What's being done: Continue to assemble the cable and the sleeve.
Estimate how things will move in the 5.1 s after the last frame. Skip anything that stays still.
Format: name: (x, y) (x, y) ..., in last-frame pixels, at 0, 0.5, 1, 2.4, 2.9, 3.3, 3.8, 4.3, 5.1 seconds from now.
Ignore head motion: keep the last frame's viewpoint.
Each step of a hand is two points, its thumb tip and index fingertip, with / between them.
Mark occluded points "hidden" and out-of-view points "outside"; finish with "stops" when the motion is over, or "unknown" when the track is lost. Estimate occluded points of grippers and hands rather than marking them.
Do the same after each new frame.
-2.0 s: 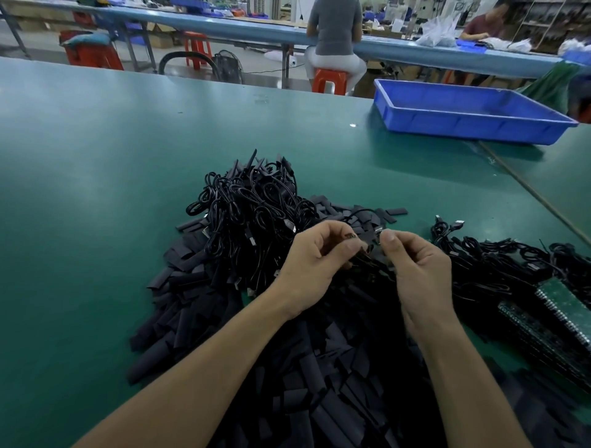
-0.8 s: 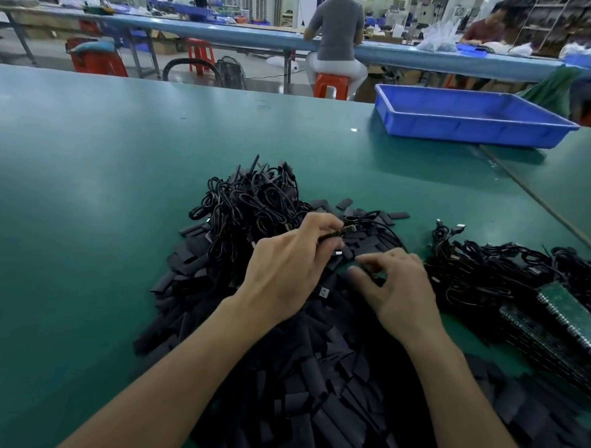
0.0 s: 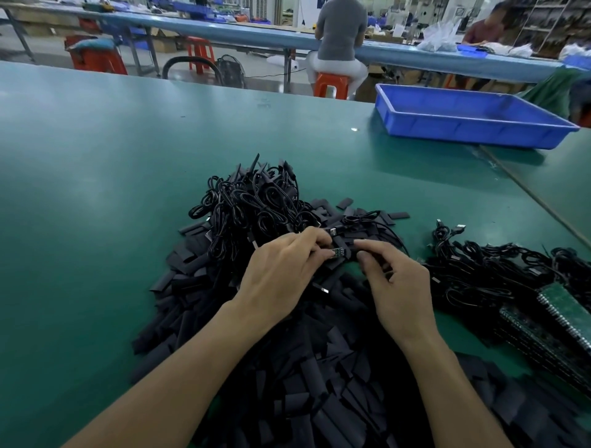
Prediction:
black USB cable with small circuit board: (328, 255) (326, 253) (326, 252) (324, 258) (320, 259) (319, 260) (318, 264) (320, 262) (326, 249)
flat black sleeve: (356, 253) (360, 256) (360, 255) (358, 262) (354, 261) (349, 262) (346, 262) (345, 255) (364, 242)
left hand: (331, 249)/(326, 242) (324, 254)/(327, 241) (326, 256)/(324, 243) (327, 256)/(329, 245) (332, 258)/(325, 248) (326, 256)/(324, 262) (329, 261)/(330, 262) (331, 259)/(329, 267) (324, 249)/(318, 246)
right hand: (359, 254)/(352, 242) (352, 262)/(355, 243) (354, 257)/(356, 246) (350, 266)/(347, 249) (349, 261)/(347, 252) (345, 267)/(342, 248) (346, 263)/(344, 253) (352, 253)/(364, 242) (375, 244)/(382, 236)

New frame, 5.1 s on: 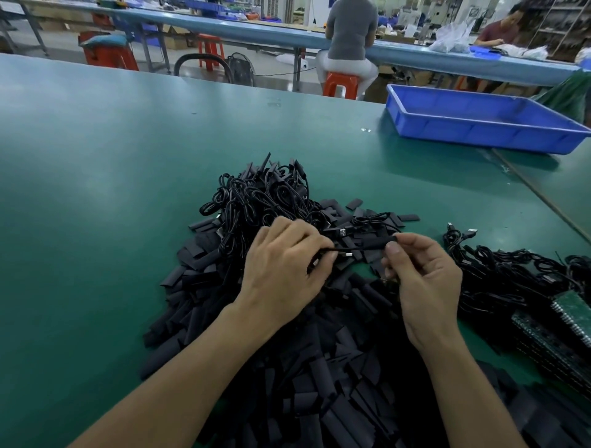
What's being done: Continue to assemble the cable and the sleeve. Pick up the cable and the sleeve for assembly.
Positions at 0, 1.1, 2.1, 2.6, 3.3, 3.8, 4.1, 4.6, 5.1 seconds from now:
black USB cable with small circuit board: (336, 249) (297, 206) (283, 204) (283, 204) (283, 204) hidden hidden hidden hidden
black USB cable with small circuit board: (380, 224) (380, 224) (374, 255) (362, 245) (343, 265) (337, 261) (339, 252) (339, 258) (338, 259)
flat black sleeve: hidden hidden hidden hidden hidden (372, 277) (376, 253) (377, 256) (372, 260)
left hand: (334, 249)/(328, 246) (294, 165)/(299, 167) (365, 261)/(388, 240) (363, 237)/(343, 252) (350, 269)/(340, 260) (337, 256)/(337, 245) (338, 253)/(337, 231) (340, 257)/(339, 244) (338, 259)/(339, 248)
right hand: (386, 245)/(393, 238) (408, 267)/(401, 246) (375, 264)/(373, 242) (373, 250)/(379, 246) (356, 268)/(354, 256) (350, 282)/(350, 275) (375, 252)/(373, 247) (367, 258)/(367, 245) (360, 265)/(363, 247)

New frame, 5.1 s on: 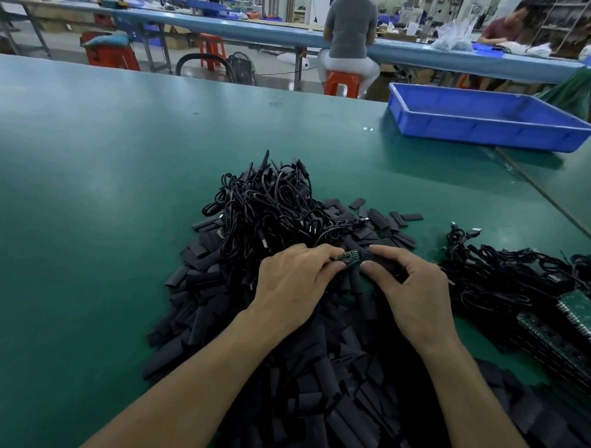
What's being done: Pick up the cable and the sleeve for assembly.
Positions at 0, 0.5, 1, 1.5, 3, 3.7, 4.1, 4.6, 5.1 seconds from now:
black USB cable with small circuit board: (341, 259) (342, 257) (342, 259) (339, 264) (335, 267) (333, 265) (334, 264) (350, 253) (280, 191)
flat black sleeve: (375, 260) (378, 260) (376, 261) (370, 268) (362, 266) (357, 254) (353, 255) (396, 241) (280, 144)
left hand: (341, 259)/(342, 247) (340, 256)/(343, 245) (343, 257)/(348, 248) (345, 262)/(351, 246) (345, 267)/(345, 272) (342, 259)/(338, 268) (342, 259)/(337, 268) (340, 248)/(342, 240) (287, 145)/(277, 138)
right hand: (363, 265)/(366, 247) (367, 263)/(370, 254) (363, 270)/(364, 247) (356, 277)/(355, 255) (357, 269)/(356, 261) (362, 259)/(371, 243) (361, 262)/(367, 243) (404, 245)/(403, 230) (377, 256)/(374, 250)

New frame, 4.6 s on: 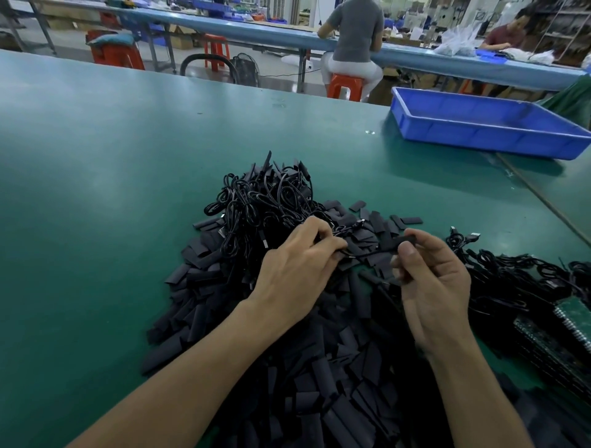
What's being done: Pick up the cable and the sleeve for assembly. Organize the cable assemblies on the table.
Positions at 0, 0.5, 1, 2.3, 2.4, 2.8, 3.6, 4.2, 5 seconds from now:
black USB cable with small circuit board: (351, 254) (282, 192) (282, 204) (275, 205) hidden hidden hidden hidden hidden
flat black sleeve: (396, 243) (283, 145) hidden hidden hidden hidden hidden hidden hidden
green circuit board strip with attached black cables: (575, 320) (575, 320) (575, 320) (575, 320) (575, 320) outside outside (555, 312) (521, 237)
left hand: (341, 250)/(343, 241) (290, 147)/(280, 139) (284, 167)/(281, 174) (330, 255)/(323, 262) (329, 258)/(323, 264) (324, 257)/(319, 265) stops
right hand: (404, 247)/(404, 232) (377, 258)/(374, 252) (358, 248)/(355, 243) (384, 243)/(381, 254) (413, 249)/(405, 249) (509, 298)/(515, 275) (569, 266)/(563, 208) (502, 238)/(496, 243) (428, 194)/(447, 188)

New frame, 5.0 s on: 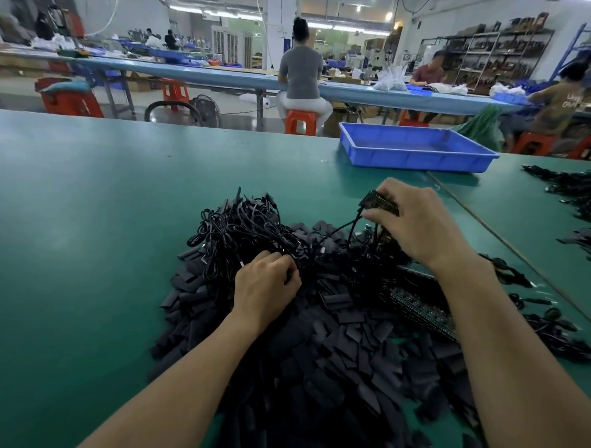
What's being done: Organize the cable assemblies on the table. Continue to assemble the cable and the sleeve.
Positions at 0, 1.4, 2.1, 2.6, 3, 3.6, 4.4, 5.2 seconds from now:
green circuit board strip with attached black cables: (406, 231) (383, 275) (403, 239) (382, 248) (376, 254) stops
black USB cable with small circuit board: (346, 231) (337, 265) (282, 214) (289, 255) (278, 253) (266, 255) (276, 259) (286, 267)
left hand: (295, 269)/(290, 275) (349, 250)/(347, 252) (275, 182)/(279, 184) (289, 253)/(294, 249) (274, 250)/(284, 252) (264, 248)/(265, 256) (275, 254)/(278, 242) (285, 267)/(287, 257)
right hand: (362, 210)/(375, 205) (350, 253)/(349, 254) (406, 196)/(410, 197) (340, 243)/(320, 240) (325, 265)/(328, 261) (275, 306)/(290, 290) (311, 259)/(312, 265) (310, 271)/(307, 253)

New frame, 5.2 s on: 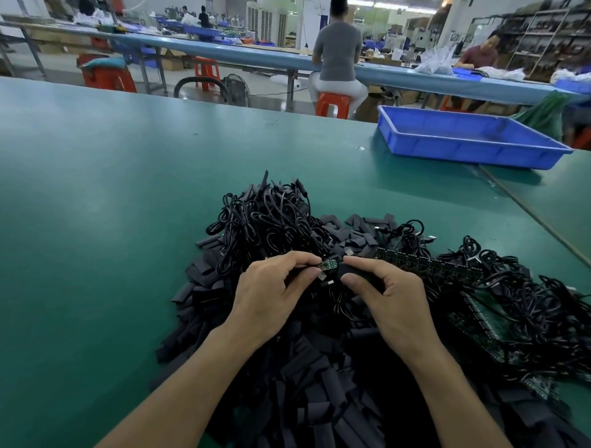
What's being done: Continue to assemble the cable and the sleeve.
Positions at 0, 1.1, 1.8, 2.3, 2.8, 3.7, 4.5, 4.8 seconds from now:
black USB cable with small circuit board: (315, 269) (318, 279) (319, 280) (319, 282) (318, 285) (316, 284) (279, 224) (282, 225)
flat black sleeve: (355, 271) (350, 281) (346, 278) (343, 279) (341, 282) (336, 268) (291, 167) (265, 180)
left hand: (314, 269)/(317, 257) (322, 276)/(325, 259) (323, 277)/(326, 281) (325, 277)/(325, 287) (327, 283)/(327, 292) (327, 279)/(327, 289) (275, 184)/(276, 204) (279, 178)/(267, 163)
right hand: (345, 279)/(343, 256) (342, 288)/(339, 264) (342, 287)/(337, 267) (344, 283)/(338, 270) (340, 285)/(333, 273) (344, 272)/(348, 249) (399, 251)/(389, 237) (404, 261)/(396, 242)

